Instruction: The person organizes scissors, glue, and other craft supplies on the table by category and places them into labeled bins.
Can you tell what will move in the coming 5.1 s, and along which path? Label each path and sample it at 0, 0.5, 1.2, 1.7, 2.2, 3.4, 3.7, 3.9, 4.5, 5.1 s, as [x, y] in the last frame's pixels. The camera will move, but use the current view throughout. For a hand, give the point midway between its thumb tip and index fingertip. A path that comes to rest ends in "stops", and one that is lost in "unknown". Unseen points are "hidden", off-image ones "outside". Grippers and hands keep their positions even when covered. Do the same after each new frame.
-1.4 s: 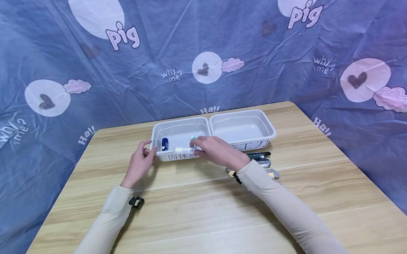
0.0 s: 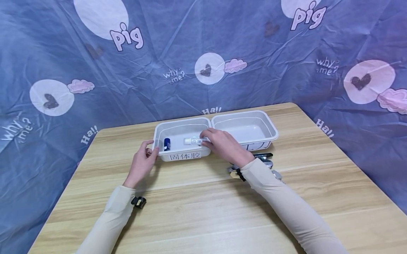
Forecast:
pale yellow utility knife: [235, 176] [235, 176] [235, 176] [235, 176] [235, 176] [235, 176] [252, 176] [253, 176] [254, 178] [255, 181]
right hand: [204, 142] [205, 142] [207, 140] [206, 141] [212, 146] [258, 173] [263, 174] [264, 174] [264, 176] [265, 182]

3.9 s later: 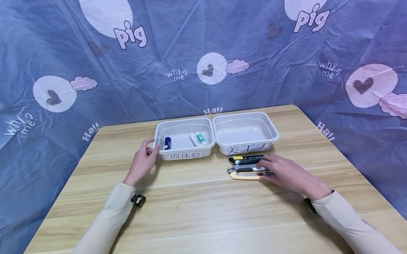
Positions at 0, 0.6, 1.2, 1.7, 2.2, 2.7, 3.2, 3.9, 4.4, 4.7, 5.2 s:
pale yellow utility knife: [254, 176] [255, 179] [256, 182] [256, 185] [254, 180] [253, 168] [253, 155] [250, 140] [245, 132] [242, 126] [239, 119]
right hand: [264, 176] [264, 178] [265, 184] [266, 188] [264, 183] [264, 171] [265, 157] [262, 144] [257, 135] [252, 129] [249, 122]

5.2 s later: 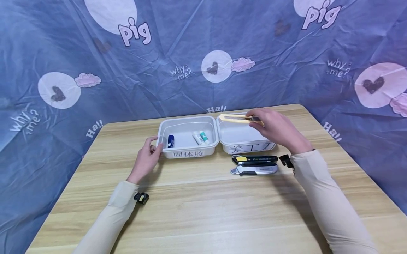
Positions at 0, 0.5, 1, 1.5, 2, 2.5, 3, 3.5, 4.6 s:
pale yellow utility knife: [244, 119] [243, 122] [246, 126] [246, 132] [248, 135] [245, 140] stops
right hand: [253, 121] [253, 124] [254, 128] [255, 132] [255, 133] [254, 133] [254, 133] [260, 135] [259, 168]

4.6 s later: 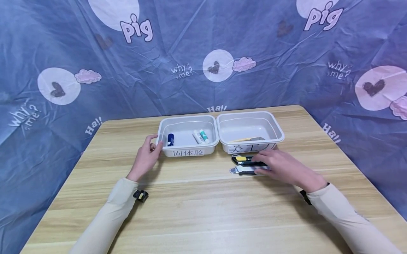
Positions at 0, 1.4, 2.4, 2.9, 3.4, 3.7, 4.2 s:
white and gray utility knife with black grip: [253, 170] [251, 171] [246, 161] [247, 145] [248, 134] stops
right hand: [259, 167] [260, 174] [254, 163] [256, 148] [257, 136] stops

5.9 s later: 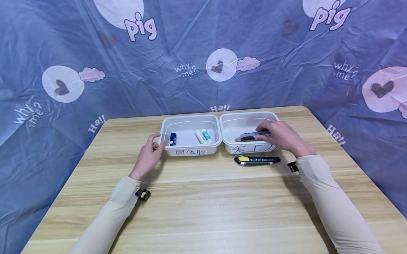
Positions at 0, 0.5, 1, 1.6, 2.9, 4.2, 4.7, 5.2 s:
white and gray utility knife with black grip: [254, 136] [253, 136] [253, 136] [245, 141] stops
right hand: [261, 135] [261, 136] [262, 135] [263, 132] [266, 151] [260, 163] stops

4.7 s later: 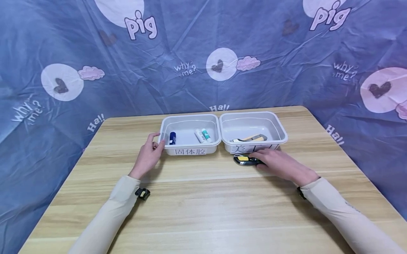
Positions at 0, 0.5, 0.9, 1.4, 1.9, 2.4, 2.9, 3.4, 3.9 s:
black utility knife with yellow slider: [255, 160] [255, 160] [252, 162] [250, 160] [251, 154] [251, 149] [250, 143] [250, 139] [250, 135]
right hand: [259, 161] [258, 161] [255, 163] [254, 162] [255, 156] [255, 152] [255, 146] [255, 142] [255, 138]

